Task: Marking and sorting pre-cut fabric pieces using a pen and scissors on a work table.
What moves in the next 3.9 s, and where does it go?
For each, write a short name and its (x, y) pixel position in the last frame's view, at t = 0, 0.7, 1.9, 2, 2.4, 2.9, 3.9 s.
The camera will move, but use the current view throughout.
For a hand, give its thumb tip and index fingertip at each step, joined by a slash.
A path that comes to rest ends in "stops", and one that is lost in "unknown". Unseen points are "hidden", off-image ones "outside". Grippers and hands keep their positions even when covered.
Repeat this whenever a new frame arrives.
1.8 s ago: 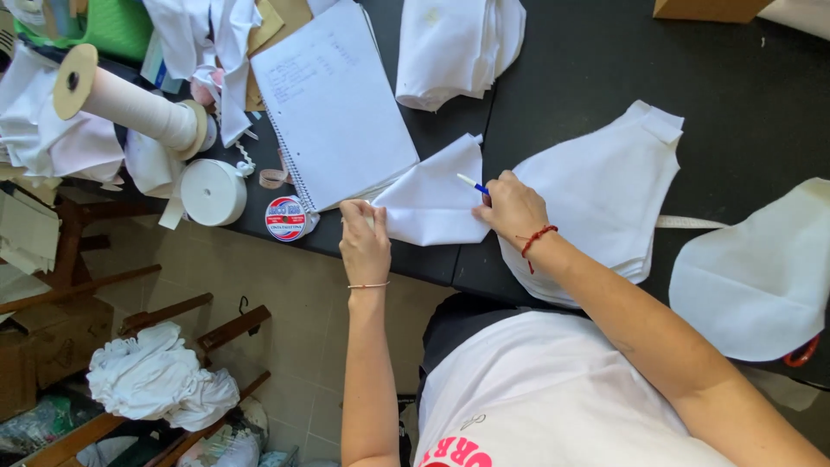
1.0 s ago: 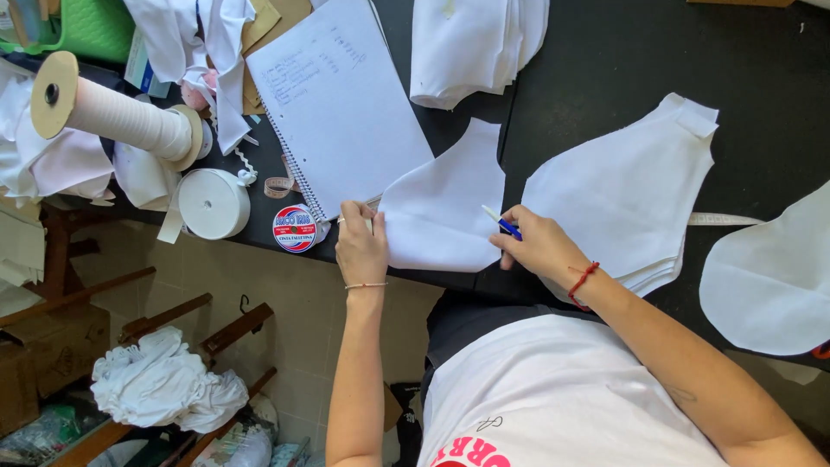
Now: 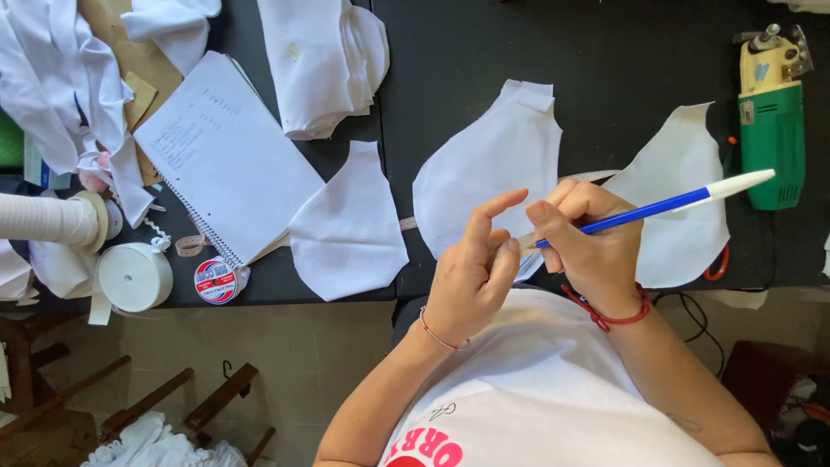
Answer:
blue pen with white cap: (655, 208) (678, 197) (565, 252) (552, 249) (560, 160) (555, 103) (562, 47)
roll of masking tape: (523, 245) (540, 241) (481, 202) (492, 200) (402, 136) (378, 118) (387, 121)
left hand: (505, 245)/(520, 197) (521, 243)/(532, 190) (509, 201)/(509, 201) (500, 191)/(500, 193) (403, 134)/(408, 127) (389, 132)/(403, 99) (435, 201)/(416, 193)
right hand: (532, 202)/(561, 241) (554, 188)/(571, 234) (531, 192)/(533, 197) (523, 186)/(524, 189) (552, 109)/(561, 51) (533, 101)/(536, 96) (576, 61)/(592, 45)

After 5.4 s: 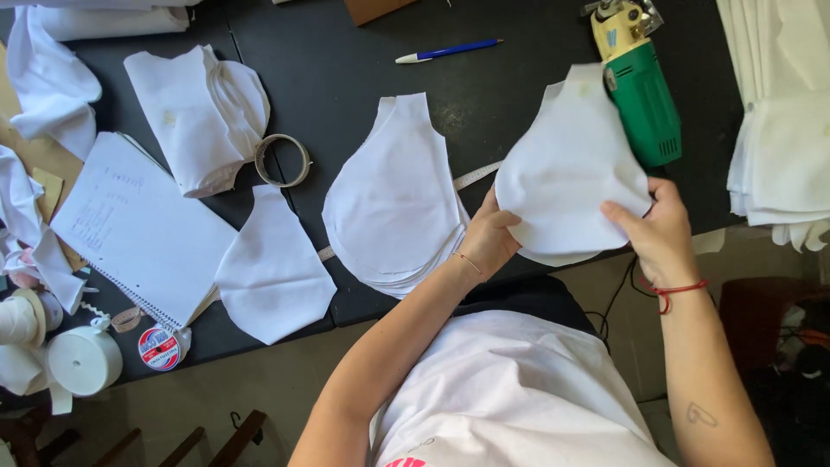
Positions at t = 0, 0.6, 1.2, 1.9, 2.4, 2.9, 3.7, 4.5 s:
blue pen with white cap: (449, 51) (449, 51) (449, 51) (449, 51) (449, 51) (405, 54) (445, 155) (441, 148)
roll of masking tape: (281, 160) (281, 160) (281, 160) (281, 160) (281, 160) (321, 162) (377, 227) (381, 225)
white cut fabric piece: (572, 175) (548, 176) stops
white cut fabric piece: (393, 195) (393, 195) (371, 203) (255, 272) stops
left hand: (517, 222)/(516, 173) (395, 227)/(391, 225) (319, 220)/(318, 225) (234, 303)/(210, 301) (253, 244)/(245, 233) (312, 169)/(313, 182) (362, 224)/(364, 241) (365, 223)/(366, 241)
right hand: (607, 206)/(635, 186) (539, 190)/(538, 176) (415, 136)/(421, 134) (285, 232)/(278, 210) (309, 171)/(289, 165) (443, 77)/(446, 76) (353, 176)/(381, 206) (354, 172)/(382, 205)

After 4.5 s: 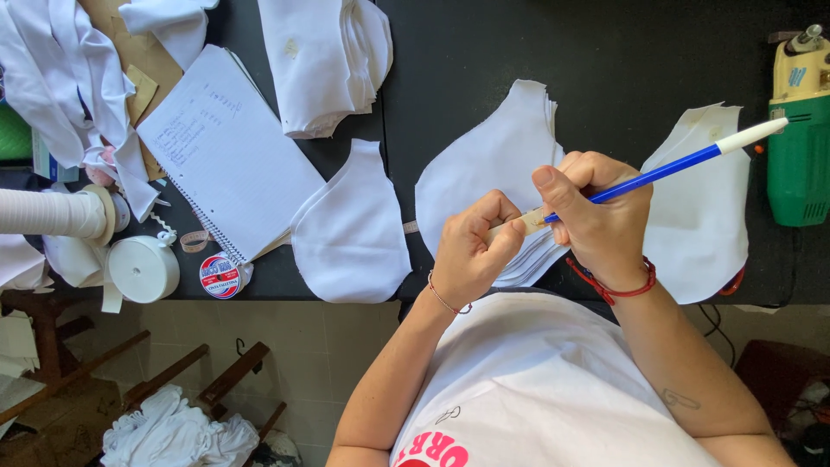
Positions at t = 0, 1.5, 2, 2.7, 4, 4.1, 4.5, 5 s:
blue pen with white cap: (665, 170) (567, 151) (537, 103) (597, 63) stops
roll of masking tape: (521, 224) (386, 120) (395, 119) stops
white cut fabric piece: (488, 166) (488, 166) (488, 166) (503, 182) (711, 221) (687, 218) stops
white cut fabric piece: hidden hidden hidden hidden (509, 194) (509, 194) (509, 194) (491, 200)
left hand: (517, 221)/(511, 239) (411, 119)/(415, 103) (445, 166)/(430, 154) (475, 193)/(440, 201) (656, 237)/(644, 221) (647, 245)/(628, 218) (466, 202)/(462, 192) (429, 205)/(417, 197)
right hand: (537, 168)/(557, 210) (546, 125)/(552, 129) (519, 106)/(545, 91) (567, 157)/(566, 154) (808, 223)/(824, 204) (765, 227)/(778, 207) (629, 226)/(631, 207) (547, 220)/(553, 202)

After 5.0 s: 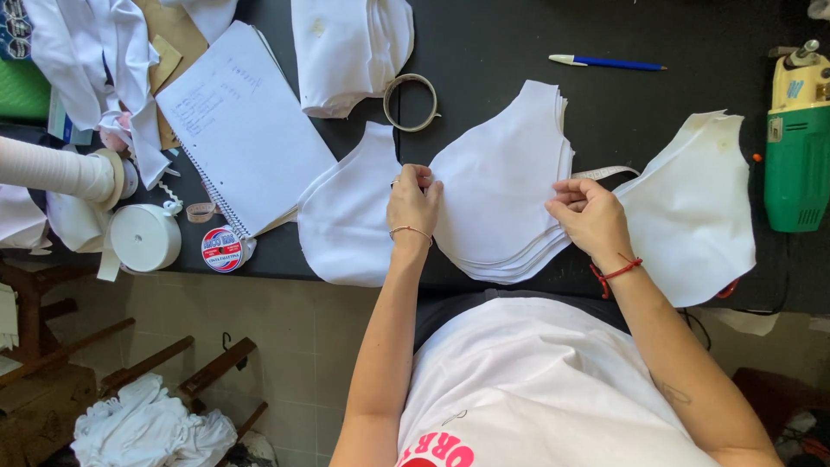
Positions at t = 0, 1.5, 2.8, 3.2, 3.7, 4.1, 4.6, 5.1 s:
blue pen with white cap: (607, 62) (607, 62) (660, 83) (669, 125) (684, 130) (684, 127) (575, 203) (576, 186)
roll of masking tape: (410, 102) (410, 102) (518, 158) (535, 181) (544, 183) (545, 182) (520, 149) (452, 122)
white cut fabric piece: (499, 182) (354, 216) stops
left hand: (437, 186)/(427, 177) (316, 230)/(294, 218) (512, 158)/(507, 162) (535, 176)/(527, 186) (543, 177)/(535, 190) (545, 175)/(536, 188) (524, 154)/(522, 161) (455, 109)/(459, 108)
right hand: (553, 206)/(559, 190) (374, 182)/(351, 137) (545, 110)/(579, 105) (543, 129)/(567, 170) (553, 127)/(573, 170) (555, 126)/(576, 166) (543, 137)/(544, 133) (559, 115)/(559, 122)

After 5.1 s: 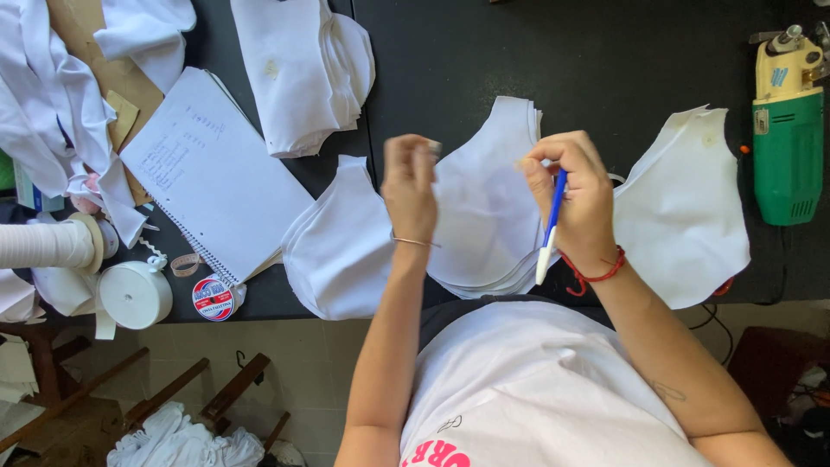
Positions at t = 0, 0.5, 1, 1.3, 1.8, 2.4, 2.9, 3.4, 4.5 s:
blue pen with white cap: (552, 224) (510, 126) (560, 74) (569, 84) stops
roll of masking tape: (421, 152) (389, 111) (401, 110) stops
white cut fabric piece: (485, 195) (485, 195) (485, 195) (492, 203) (622, 248) (687, 220) (672, 218) stops
white cut fabric piece: hidden hidden hidden hidden (502, 201) (502, 201) (502, 201) (475, 221) (339, 256)
left hand: (421, 148)/(425, 144) (428, 142)/(422, 130) (443, 171)/(428, 154) (451, 171)/(447, 171) (574, 283)/(578, 218) (625, 231)/(635, 201) (466, 182)/(451, 165) (439, 216)/(401, 182) (313, 286)/(302, 285)
right hand: (525, 156)/(527, 162) (499, 131)/(530, 105) (555, 87)/(589, 64) (536, 112)/(532, 99) (686, 242)/(694, 232) (734, 165)/(751, 163) (669, 138)/(658, 125) (503, 159)/(511, 153) (345, 197)/(320, 194)

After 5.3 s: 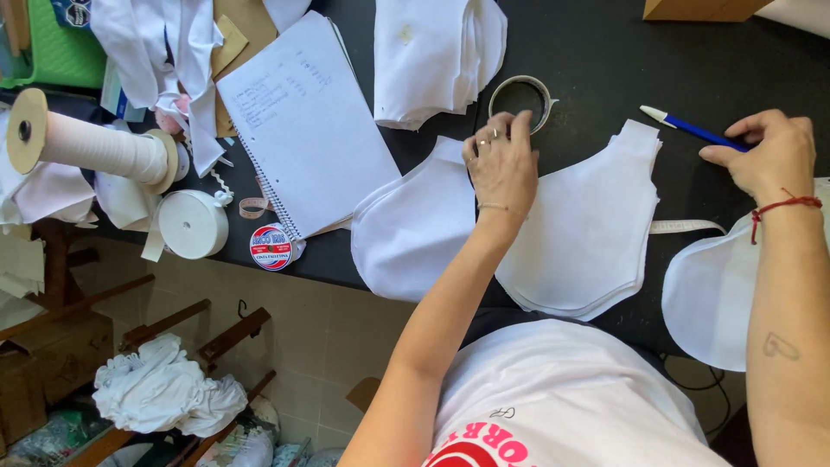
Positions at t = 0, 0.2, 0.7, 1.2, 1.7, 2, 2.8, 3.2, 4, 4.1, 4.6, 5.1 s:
blue pen with white cap: (698, 132) (711, 94) outside outside outside outside (715, 263) (644, 159) (726, 108) stops
roll of masking tape: (520, 105) (522, 102) (671, 222) (679, 239) (684, 238) (680, 220) (576, 158) (517, 115) (541, 100) stops
white cut fabric piece: (581, 227) (581, 227) (581, 227) (581, 227) (581, 227) (581, 227) (581, 227) (581, 227) (610, 234) (619, 235) (760, 290) outside
left hand: (528, 159)/(527, 117) (537, 130)/(527, 125) (667, 227)/(650, 249) (677, 238)/(659, 260) (679, 237)/(659, 261) (673, 223)/(655, 246) (582, 160)/(585, 158) (539, 153)/(558, 112) (575, 195)/(569, 194) (584, 208)/(581, 205) (716, 295)/(705, 285) (800, 341)/(771, 325)
right hand: (705, 152)/(734, 133) (712, 139)/(722, 135) (714, 178)/(735, 213) (723, 188)/(735, 229) (726, 188)/(740, 230) (798, 174)/(782, 193) (668, 189)/(666, 204) (633, 154)/(659, 141) (640, 139)/(648, 135) (646, 138)/(656, 136) (786, 266)/(797, 259) outside

